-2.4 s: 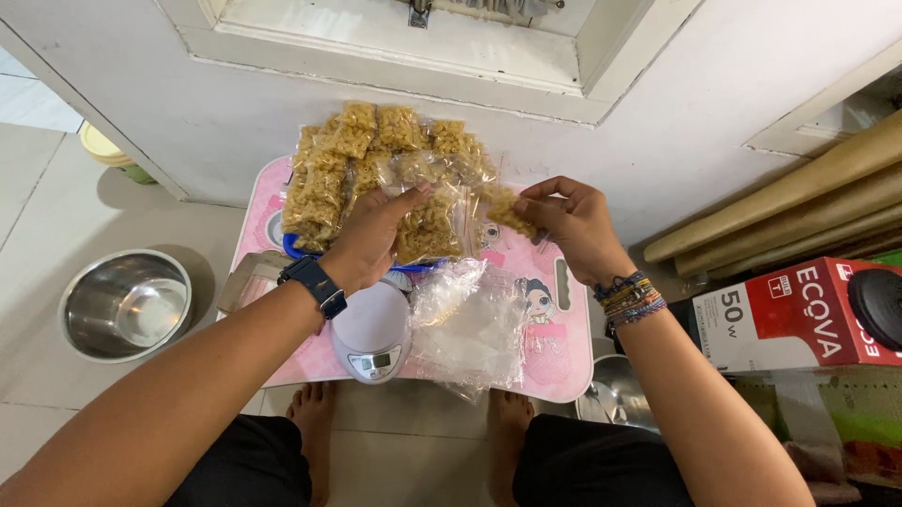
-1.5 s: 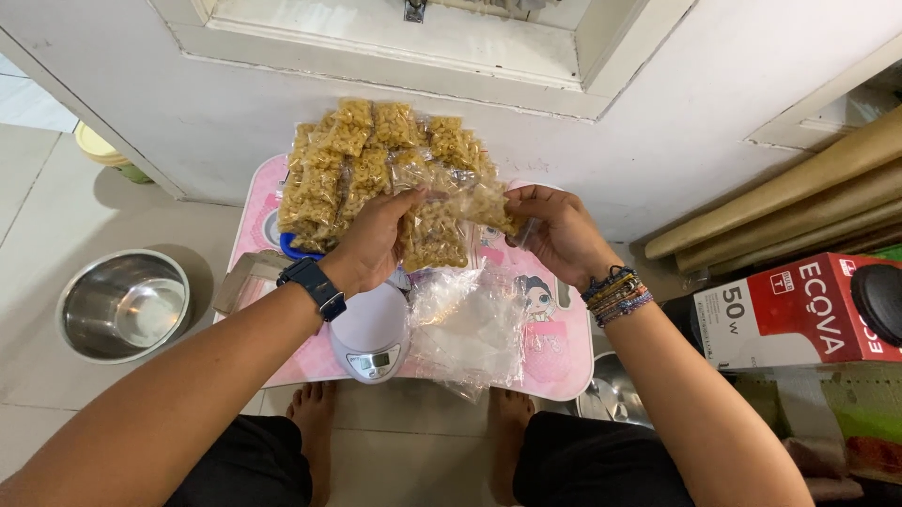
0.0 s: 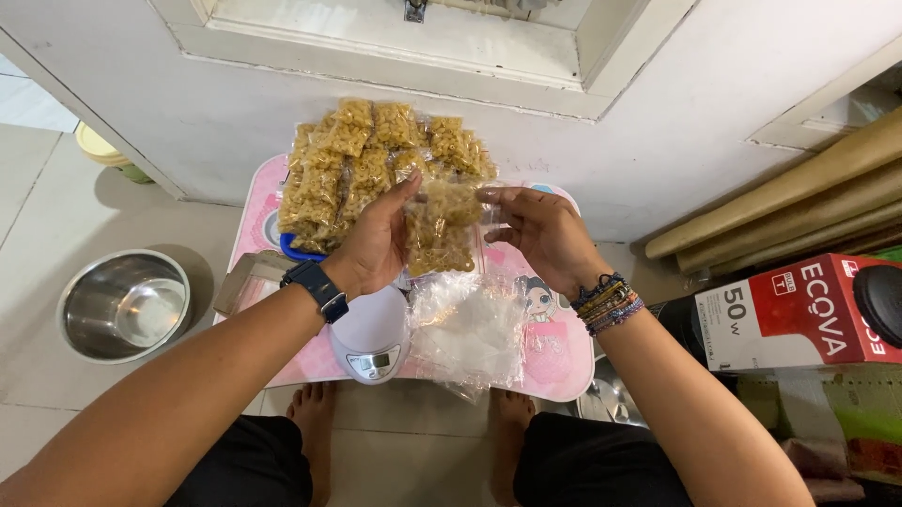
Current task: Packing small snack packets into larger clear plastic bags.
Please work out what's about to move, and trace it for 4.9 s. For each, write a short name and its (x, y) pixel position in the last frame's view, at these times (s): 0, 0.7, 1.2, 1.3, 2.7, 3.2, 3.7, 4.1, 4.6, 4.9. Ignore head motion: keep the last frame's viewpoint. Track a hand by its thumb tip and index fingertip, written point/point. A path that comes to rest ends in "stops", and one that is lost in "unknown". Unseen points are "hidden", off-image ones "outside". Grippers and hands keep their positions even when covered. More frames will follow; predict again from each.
small yellow snack packet: (454, 204) (437, 197) (432, 201) (433, 202) (442, 206) (432, 202) (437, 204) (443, 201) stops
left hand: (414, 173)/(431, 189) (455, 202)/(439, 213) (453, 204)/(429, 225) (451, 204)/(430, 228) (456, 206)/(442, 232) (445, 211)/(439, 225) (452, 221)/(436, 230) (453, 200)/(444, 220) (459, 223)/(448, 223) (454, 225)/(438, 226)
right hand: (511, 195)/(489, 194) (496, 210)/(477, 194) (489, 222)/(473, 204) (494, 218)/(480, 199) (497, 227)/(487, 203) (512, 216)/(494, 203) (494, 234)/(485, 202) (492, 226)/(492, 196) (496, 229)/(497, 193) (496, 234)/(494, 185)

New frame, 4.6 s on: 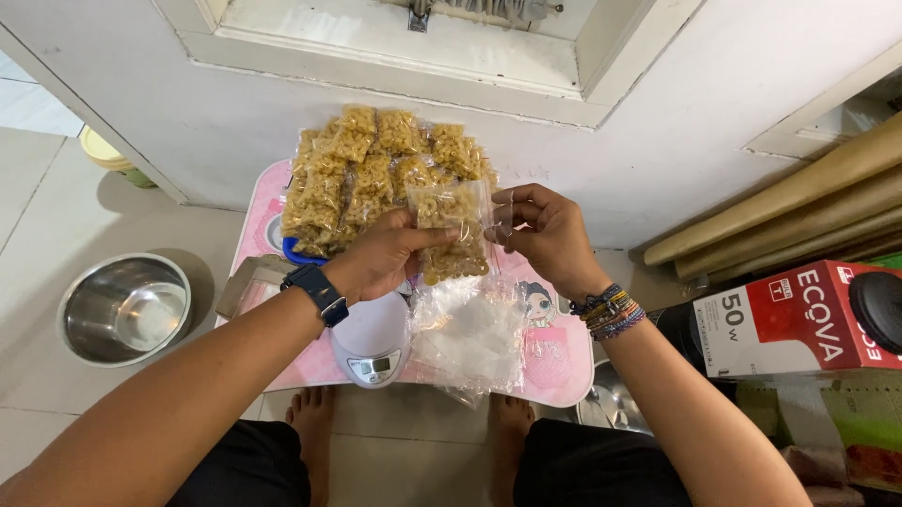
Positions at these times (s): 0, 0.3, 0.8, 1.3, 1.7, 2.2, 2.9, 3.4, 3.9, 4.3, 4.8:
clear zip bag with snacks: (452, 232) (450, 234) (448, 233) (446, 233) (447, 235) (444, 234) (446, 237) (439, 226) (441, 215) (442, 210) (452, 235)
small yellow snack packet: (445, 206) (445, 207) (441, 208) (438, 204) (438, 206) (433, 207) (436, 208) (424, 195) (420, 187) (422, 185) hidden
left hand: (458, 228)/(447, 229) (453, 231)/(438, 231) (444, 229)/(431, 229) (442, 219)/(429, 238) (456, 211)/(439, 237) (439, 205)/(424, 229) (449, 220)/(421, 234) (450, 201)/(427, 215) (435, 199)/(433, 199) (437, 202)/(434, 208) (430, 200)/(433, 198)
right hand: (495, 234)/(496, 199) (495, 239)/(493, 191) (485, 256)/(486, 197) (487, 243)/(484, 212) (487, 241)/(475, 219) (479, 236)/(480, 191) (476, 237)/(475, 217) (505, 187)/(537, 165) (476, 210)/(457, 211) (477, 211)/(467, 210) (483, 226)/(481, 227)

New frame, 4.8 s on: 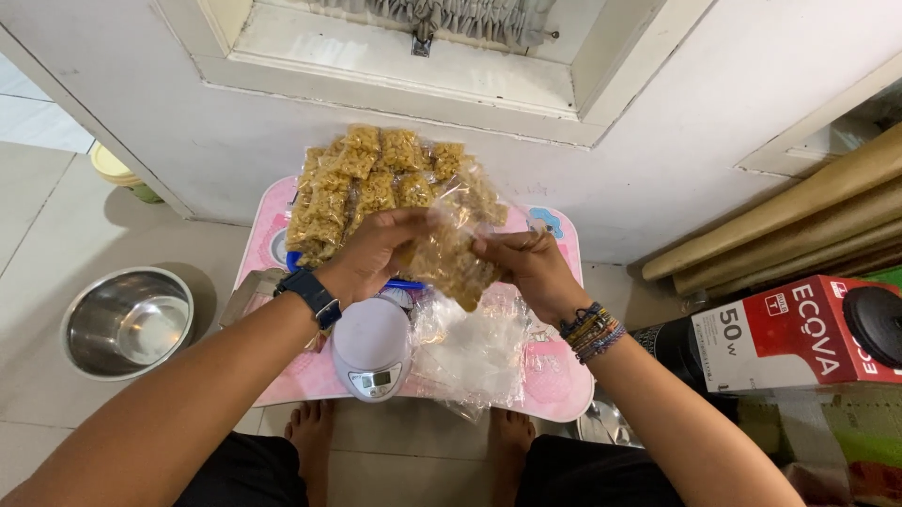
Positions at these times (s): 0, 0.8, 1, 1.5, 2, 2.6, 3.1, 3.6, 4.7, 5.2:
clear zip bag with snacks: (451, 253) (453, 261) (454, 261) (464, 263) (463, 264) (463, 267) (458, 257) (480, 256) (471, 241) (467, 249)
left hand: (431, 220)/(433, 218) (441, 235)/(437, 230) (438, 234)/(439, 226) (430, 227)/(436, 214) (411, 226)/(427, 222) (457, 251)/(452, 247) (446, 260)/(445, 251) (457, 282)/(482, 269) (449, 257)/(438, 257) (452, 254)/(435, 257)
right hand: (481, 245)/(479, 246) (496, 241)/(488, 229) (503, 240)/(493, 226) (517, 238)/(501, 220) (521, 238)/(505, 234) (522, 242)/(505, 242) (510, 236)/(492, 248) (500, 235)/(490, 258) (505, 223)/(504, 224) (492, 248)/(498, 233)

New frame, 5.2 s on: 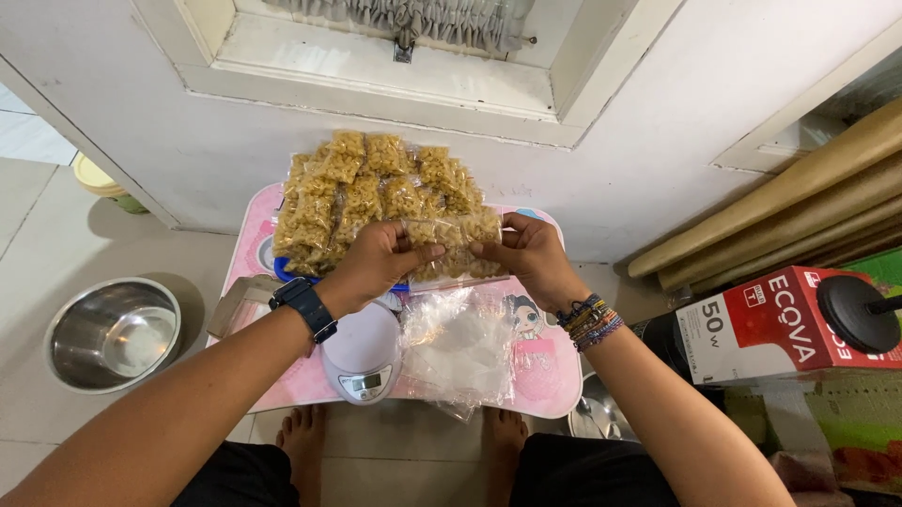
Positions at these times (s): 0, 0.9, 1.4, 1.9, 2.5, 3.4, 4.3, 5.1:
clear zip bag with snacks: (454, 248) (453, 244) (451, 244) (446, 244) (446, 242) (535, 225) (526, 216) (522, 211)
left hand: (438, 253)/(422, 257) (442, 239)/(426, 243) (432, 247)/(424, 241) (441, 254)/(425, 239) (436, 245)/(420, 228) (424, 234)/(412, 209) (433, 247)/(431, 225) (428, 254)/(429, 229)
right hand: (478, 247)/(484, 231) (483, 240)/(485, 215) (480, 241)/(481, 221) (478, 242)/(480, 224) (479, 246)/(482, 198) (561, 224)/(575, 202) (550, 217)/(564, 203) (534, 226)/(533, 197)

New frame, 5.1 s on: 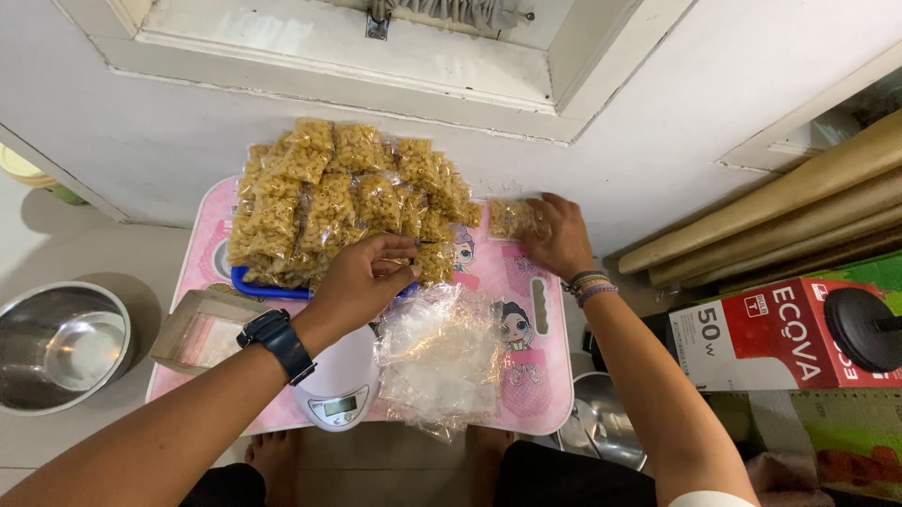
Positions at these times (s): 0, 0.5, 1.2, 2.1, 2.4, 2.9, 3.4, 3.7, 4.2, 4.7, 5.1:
clear zip bag with snacks: (516, 218) (513, 217) (531, 235) stops
clear plastic zip bag: hidden hidden (435, 328) (439, 320) (439, 288) (452, 264) (438, 274) (441, 272) (439, 261) (431, 274) (403, 262)
left hand: (411, 275)/(412, 243) (411, 275)/(409, 246) (402, 271)/(405, 243) (406, 319)/(417, 251) (429, 283)/(426, 234) (423, 268)/(422, 272) (405, 277)/(405, 267) (417, 273)/(415, 272) (411, 269)/(413, 266) (413, 281)/(416, 275) (409, 274)/(394, 241)
right hand: (528, 232)/(527, 200) (516, 245)/(506, 219) (452, 325)/(464, 310) (469, 304)/(451, 310) (457, 291)/(444, 301) (499, 229)/(454, 260) (465, 259)/(465, 237) (445, 277)/(459, 251) (446, 272)/(460, 260) (442, 275)/(451, 251) (454, 254)/(459, 250)

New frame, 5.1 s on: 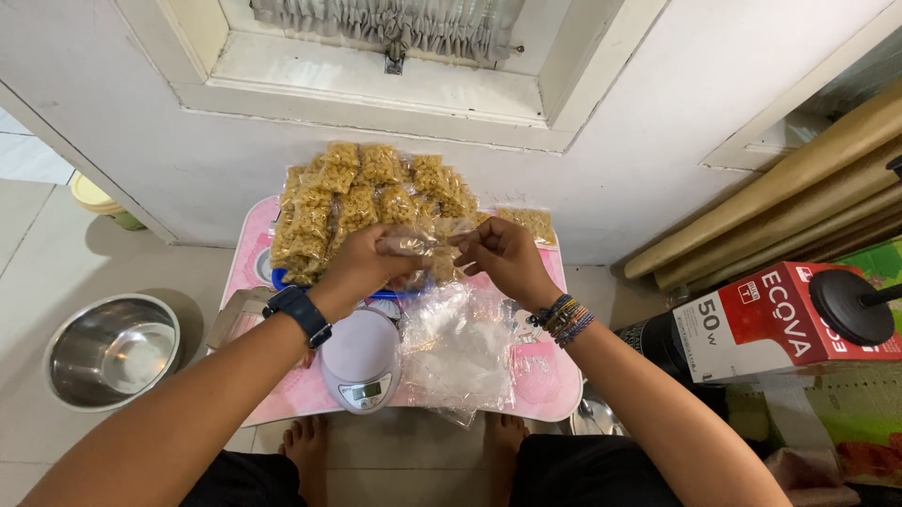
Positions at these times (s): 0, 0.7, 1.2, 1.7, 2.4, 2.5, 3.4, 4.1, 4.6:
small yellow snack packet: hidden (449, 258) (448, 259) (464, 247) (461, 238) (464, 242) (439, 254) (434, 259) (425, 275)
left hand: (425, 262)/(411, 238) (410, 236)/(403, 214) (410, 240)/(406, 224) (415, 242)/(412, 225) (416, 245)/(412, 227) (411, 243)/(410, 230) (420, 253)/(424, 253) (417, 255)/(418, 263) (422, 256)/(424, 255)
right hand: (463, 245)/(467, 243) (464, 256)/(465, 243) (452, 266)/(458, 258) (489, 240)/(498, 220) (481, 242)/(489, 221) (478, 240)/(482, 222) (456, 253)/(455, 236) (459, 261)/(451, 248) (457, 281)/(448, 269)

